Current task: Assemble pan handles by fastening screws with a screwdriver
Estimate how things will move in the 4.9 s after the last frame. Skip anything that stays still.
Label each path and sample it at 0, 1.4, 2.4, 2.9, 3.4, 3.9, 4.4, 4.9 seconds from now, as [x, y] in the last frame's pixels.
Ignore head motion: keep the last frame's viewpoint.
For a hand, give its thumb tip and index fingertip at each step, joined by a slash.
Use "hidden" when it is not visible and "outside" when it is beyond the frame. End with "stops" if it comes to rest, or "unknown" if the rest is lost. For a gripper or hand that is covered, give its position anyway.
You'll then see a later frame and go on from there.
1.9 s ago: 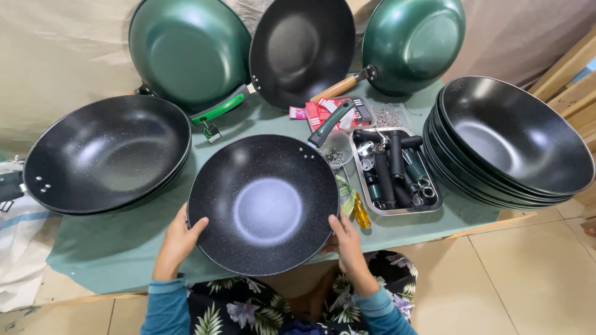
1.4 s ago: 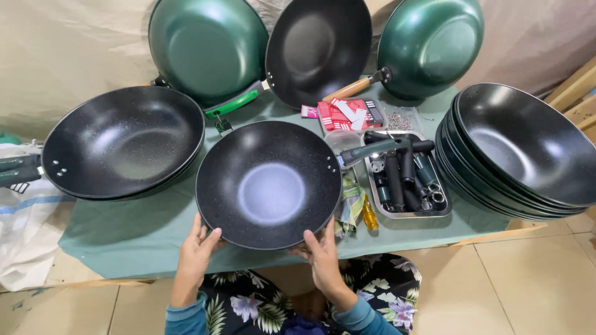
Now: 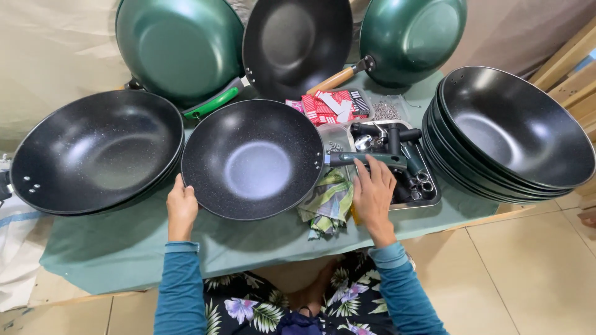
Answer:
black and white striped tag: hidden hidden [330, 108] [346, 108] [358, 110] [358, 114] [356, 110] [355, 168]
left hand: [188, 185]/[181, 172] [321, 128]/[323, 126] [325, 120]/[324, 121] [347, 113]/[343, 99] [359, 124]/[356, 103] [359, 125]/[360, 110] [355, 116]/[356, 99] [363, 177]/[362, 156]
right hand: [356, 176]/[356, 161] [359, 119]/[356, 118] [344, 114]/[343, 115] [384, 104]/[378, 102] [392, 118]/[391, 119] [397, 108]/[396, 111] [386, 78]/[388, 79] [369, 151]/[371, 148]

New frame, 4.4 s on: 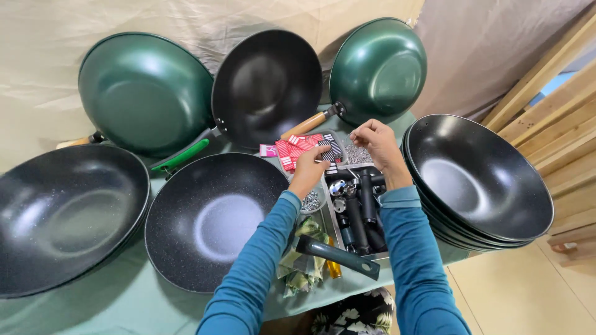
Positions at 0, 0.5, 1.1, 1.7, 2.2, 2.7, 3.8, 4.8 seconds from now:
black and white striped tag: [329, 156] [323, 237] outside outside outside outside hidden hidden
small metal ball chain: hidden [335, 228] [281, 330] outside outside hidden [329, 307] [341, 281]
left hand: [328, 163]/[329, 146] [331, 247]/[330, 224] outside/[280, 326] outside/[251, 314] outside/[265, 325] outside/[265, 329] [323, 306]/[323, 306] [331, 294]/[330, 293]
right hand: [355, 132]/[357, 132] [336, 221]/[339, 216] [291, 333]/[280, 327] outside/[268, 333] outside outside [333, 310]/[333, 304] [361, 266]/[365, 265]

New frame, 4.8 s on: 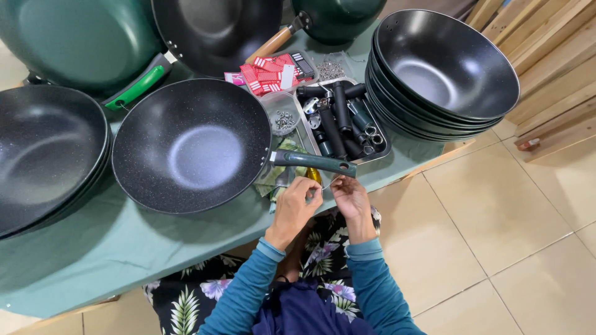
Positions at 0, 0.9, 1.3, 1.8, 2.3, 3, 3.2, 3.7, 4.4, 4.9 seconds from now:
small metal ball chain: [327, 185] [337, 188] hidden hidden hidden hidden hidden [333, 175] [338, 173] hidden
left hand: [318, 191]/[317, 190] [332, 192]/[333, 192] [341, 190]/[338, 191] [342, 189]/[338, 190] [339, 191]/[339, 192] [340, 192]/[340, 191] [337, 192]/[337, 190] [328, 184]/[327, 184] [332, 180]/[333, 181] [335, 176]/[338, 172]
right hand: [345, 174]/[349, 172] [347, 178]/[360, 159] [345, 192]/[353, 161] [344, 189]/[345, 179] [355, 184]/[356, 165] [341, 177]/[345, 165] [339, 175]/[341, 168] stops

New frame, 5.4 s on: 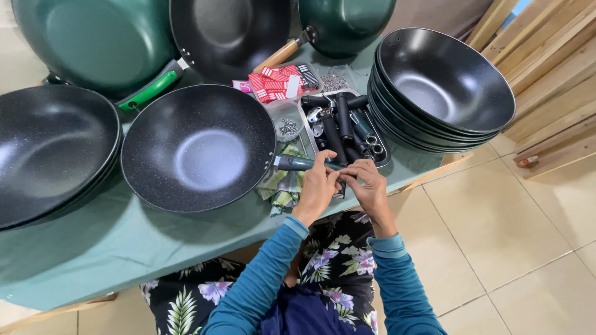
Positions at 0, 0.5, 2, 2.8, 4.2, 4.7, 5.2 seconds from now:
black and white striped tag: [341, 190] [339, 184] hidden [333, 196] [333, 206] [333, 205] [334, 196]
left hand: [336, 173]/[335, 156] [334, 170]/[336, 157] [333, 182]/[336, 159] [337, 187]/[334, 185] [337, 185]/[335, 184] stops
right hand: [340, 175]/[341, 171] [342, 170]/[342, 168] [337, 186]/[338, 179] [341, 182]/[340, 180] [342, 184]/[350, 170] [343, 183]/[353, 169] [346, 184]/[359, 166]

